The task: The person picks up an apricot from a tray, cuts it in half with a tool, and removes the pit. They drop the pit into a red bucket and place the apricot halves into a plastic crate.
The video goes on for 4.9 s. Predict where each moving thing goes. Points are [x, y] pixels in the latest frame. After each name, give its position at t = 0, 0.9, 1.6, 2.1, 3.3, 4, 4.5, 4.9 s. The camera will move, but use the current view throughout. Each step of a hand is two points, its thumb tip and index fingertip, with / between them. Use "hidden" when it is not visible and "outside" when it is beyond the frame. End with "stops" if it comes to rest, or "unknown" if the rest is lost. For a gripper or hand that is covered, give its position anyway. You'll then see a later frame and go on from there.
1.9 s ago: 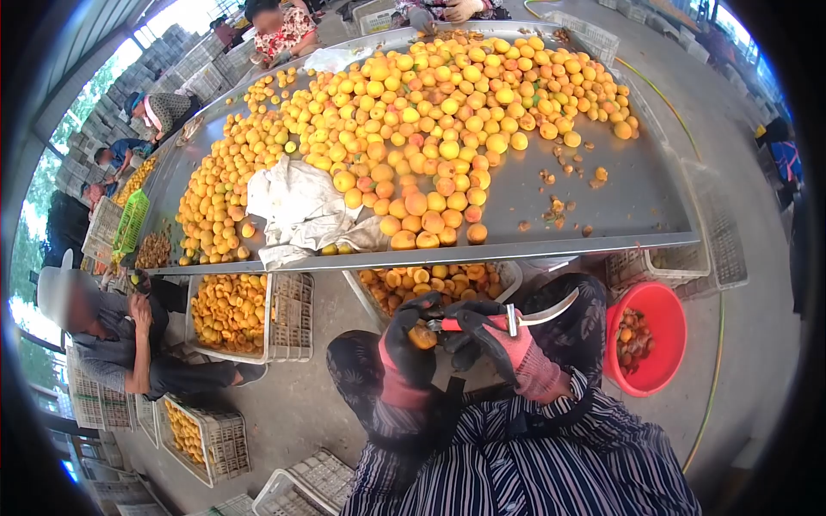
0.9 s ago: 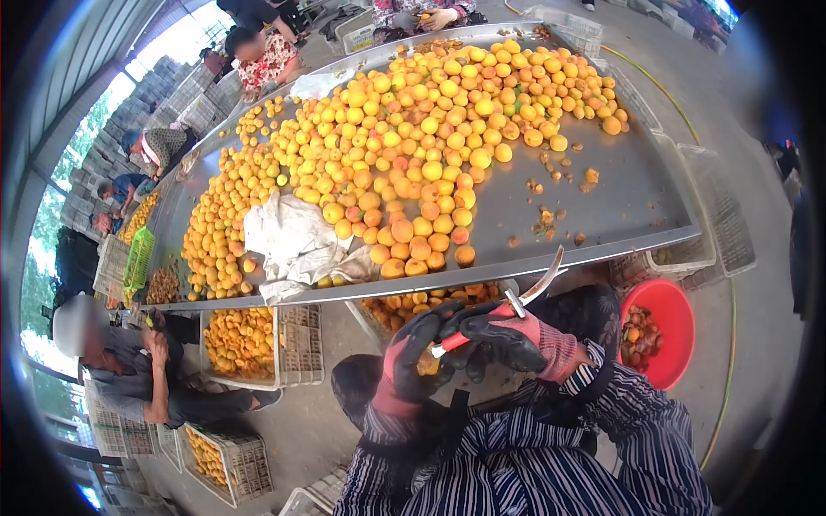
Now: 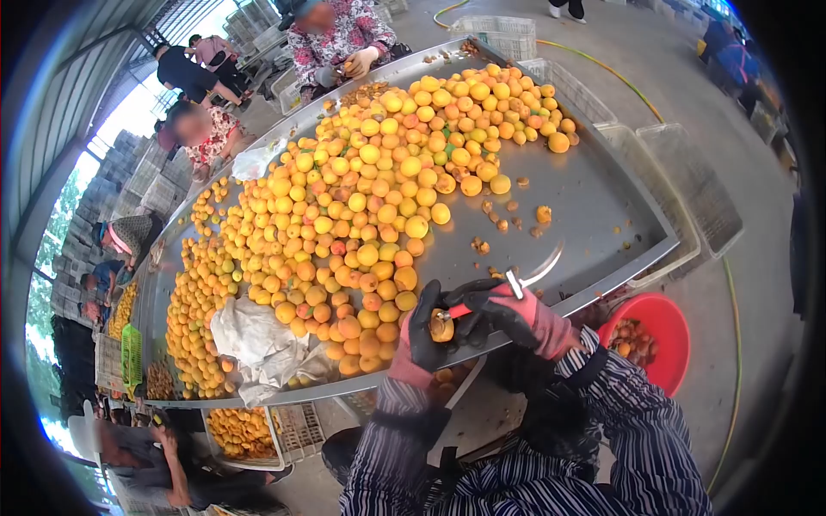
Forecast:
red-handled curved pitting knife: [508, 288] [529, 289] [429, 279] [404, 271] [544, 427] [649, 395] [619, 366] [491, 448]
blemished orange apricot: [441, 328] [442, 285] hidden hidden hidden hidden hidden hidden
orange apricot: [405, 279] [405, 279] [405, 279] [410, 275] [527, 390] [635, 381] [540, 390] [453, 434]
left hand: [433, 289]/[467, 289] [418, 253]/[447, 257] [436, 390]/[444, 376] [419, 399]/[416, 379] [510, 397]/[526, 377] [641, 381]/[648, 360] [544, 414]/[541, 367] [454, 458]/[452, 414]
right hand: [479, 303]/[468, 298] [487, 298]/[486, 259] [437, 289]/[430, 267] [425, 282]/[410, 255] [556, 448]/[547, 431] [638, 398]/[633, 394] [622, 400]/[619, 375] [515, 463]/[498, 451]

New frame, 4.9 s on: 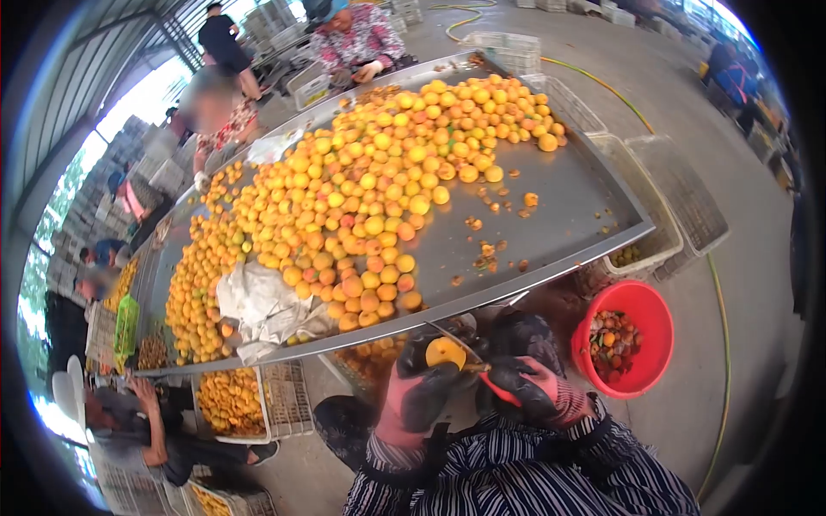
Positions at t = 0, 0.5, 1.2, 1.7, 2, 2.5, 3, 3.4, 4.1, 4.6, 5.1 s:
red-handled curved pitting knife: [480, 368] [431, 393] [403, 408] [401, 401] [400, 404] [394, 408] [393, 405] [389, 402] [357, 348] [381, 349] [372, 369]
orange apricot: [445, 353] [392, 377] [365, 391] [370, 385] [368, 387] [359, 387] [353, 390] [351, 390] hidden hidden hidden
left hand: [446, 368]/[445, 331] [394, 389]/[387, 354] [362, 402]/[365, 370] [344, 384]/[364, 361] [343, 381]/[374, 364] [332, 383]/[363, 364] [320, 387]/[359, 367] [312, 386]/[362, 362] [361, 379]/[361, 364] [379, 393]/[355, 374] [397, 411]/[381, 384]
right hand: [502, 383]/[487, 373] [449, 413]/[434, 395] [426, 423]/[408, 402] [426, 418]/[409, 399] [423, 419]/[411, 399] [418, 424]/[405, 407] [410, 423]/[406, 391] [406, 422]/[402, 389] [369, 379]/[375, 345] [402, 362]/[379, 352] [393, 377]/[379, 376]

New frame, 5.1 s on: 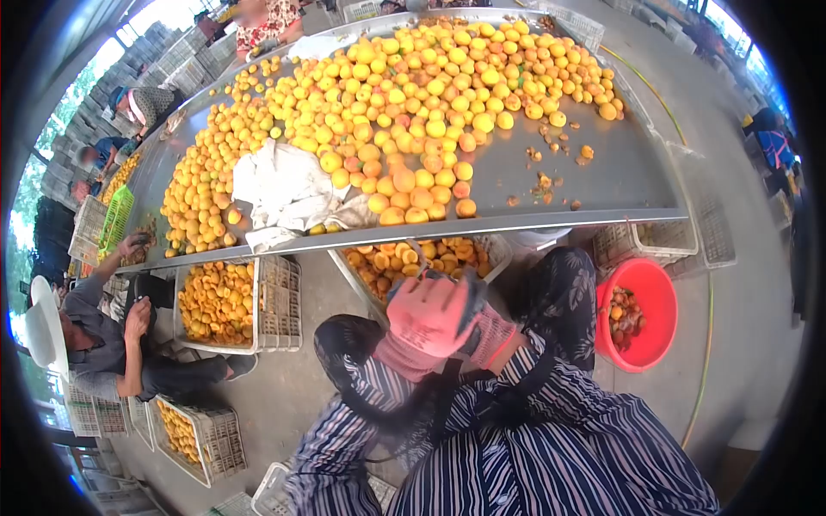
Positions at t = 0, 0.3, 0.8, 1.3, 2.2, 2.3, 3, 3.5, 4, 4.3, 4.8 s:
red-handled curved pitting knife: [425, 267] [431, 260] [458, 244] [498, 221] [506, 294] [499, 302] [525, 253] [548, 224] [561, 232] [555, 215] [561, 199]
orange apricot: hidden [415, 296] [421, 313] [422, 297] [422, 289] [426, 288] [446, 278] [470, 253] [499, 189] [497, 184] [504, 193]
brown apricot pit: hidden [438, 302] [479, 243] [534, 154] hidden hidden hidden hidden hidden hidden hidden
left hand: [464, 312]/[457, 275] [381, 269]/[387, 260] [415, 292]/[423, 273] [415, 293]/[434, 281] [403, 270]/[443, 270] [403, 267]/[431, 268] [447, 262]/[447, 257] [481, 243]/[484, 240] [504, 167]/[507, 181] [491, 154]/[510, 181] [502, 163]/[515, 175]
right hand: [448, 279]/[429, 278] [446, 271]/[432, 285] [414, 280]/[417, 261] [477, 238]/[466, 219] [462, 300]/[449, 273] [461, 308]/[445, 277] [498, 267]/[481, 259] [522, 230]/[499, 233] [520, 226]/[518, 191] [523, 217]/[514, 183] [533, 199]/[519, 193]

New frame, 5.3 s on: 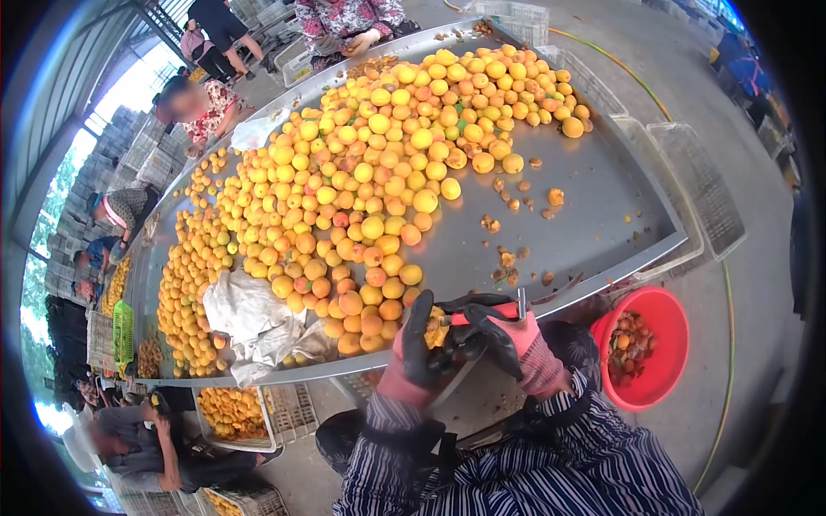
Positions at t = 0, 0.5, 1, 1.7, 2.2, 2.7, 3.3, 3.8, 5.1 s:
red-handled curved pitting knife: [514, 307] [513, 300] [470, 350] [441, 329] [453, 320] [456, 330] [434, 339] [468, 287] [437, 396]
orange apricot: [436, 328] [439, 318] [431, 309] [427, 356] [429, 353] [437, 353] [442, 369] [445, 379] hidden
yellow apricot: [410, 275] [410, 275] [410, 275] [410, 275] [410, 275] [410, 275] [410, 275] [410, 275] [416, 430]
left hand: [407, 308]/[429, 305] [419, 290]/[458, 294] [414, 297]/[439, 297] [415, 356]/[422, 324] [420, 358]/[438, 328] [441, 372]/[437, 331] [438, 343]/[441, 329] [450, 388]/[450, 362] [394, 454]/[379, 398]
right hand: [480, 313]/[471, 301] [485, 291]/[458, 296] [450, 357]/[436, 319] [441, 353]/[439, 321] [442, 362]/[439, 326] [452, 366]/[447, 337] [445, 367]/[449, 328] [483, 311]/[479, 277] [452, 432]/[436, 386]

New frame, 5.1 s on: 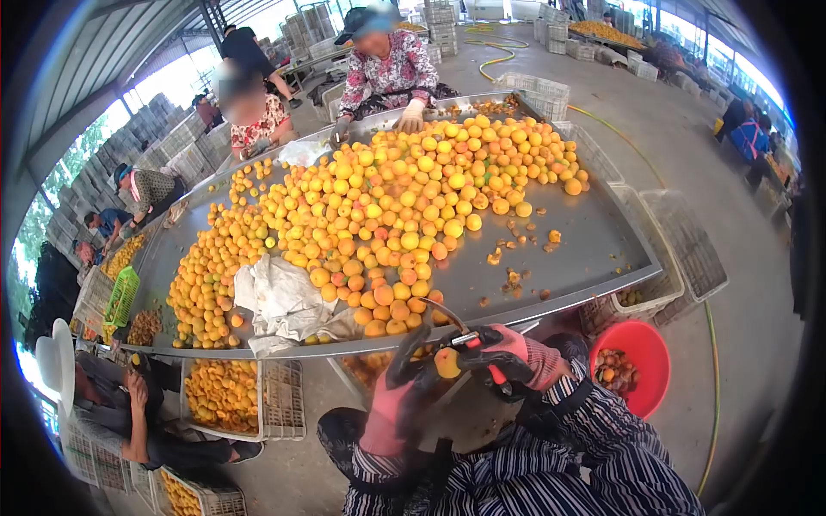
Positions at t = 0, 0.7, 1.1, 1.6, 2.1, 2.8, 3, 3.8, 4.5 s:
red-handled curved pitting knife: [466, 338] [460, 375] [467, 325] [430, 393] [413, 408] [428, 401] [423, 393] [426, 389] [421, 397]
yellow apricot: [448, 362] [438, 396] [374, 392] [371, 393] [380, 392] [394, 381] [391, 371] [400, 372] [394, 377]
left hand: [436, 367]/[422, 333] [452, 414]/[434, 381] [365, 407]/[385, 383] [375, 406]/[367, 380] [383, 406]/[371, 382] [364, 373]/[395, 356] [361, 368]/[390, 348] [378, 369]/[399, 354] [369, 370]/[408, 359]
right hand: [477, 365]/[463, 336] [466, 397]/[448, 389] [476, 344]/[467, 323] [451, 413]/[434, 396] [432, 428]/[418, 406] [446, 419]/[434, 395] [438, 414]/[431, 391] [442, 406]/[436, 383] [436, 413]/[430, 390]

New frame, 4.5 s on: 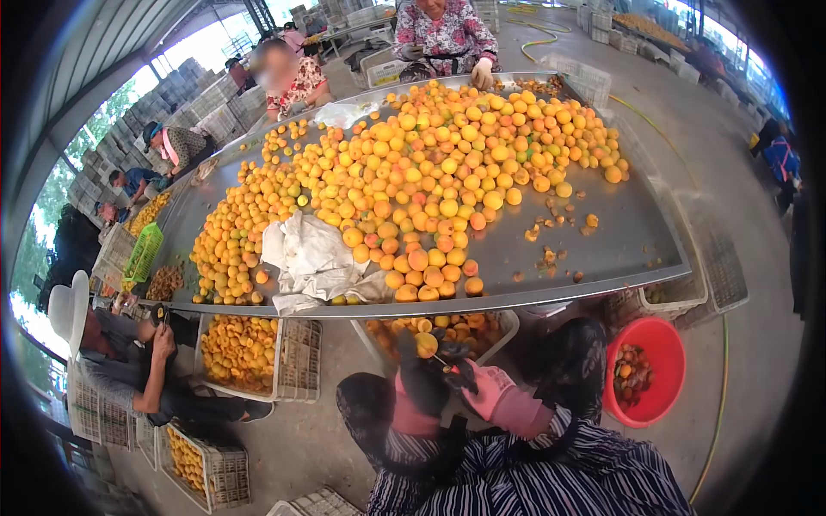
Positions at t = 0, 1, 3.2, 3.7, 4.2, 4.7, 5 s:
red-handled curved pitting knife: [449, 368] [458, 329] [560, 316] [553, 295] [556, 283] [548, 261] [471, 212]
yellow apricot: [425, 344] hidden hidden [487, 301] [499, 283] [492, 304] hidden
left hand: [401, 334]/[442, 326] [488, 377]/[483, 347] [493, 333]/[475, 314] [510, 314]/[494, 271] [478, 256]/[506, 264] [492, 286]/[503, 299] [446, 335]/[432, 320]
right hand: [463, 385]/[459, 361] [473, 367]/[463, 353] [527, 342]/[510, 329] [529, 297]/[517, 290] [541, 267]/[516, 273] [522, 266]/[522, 252] [465, 225]/[473, 216]

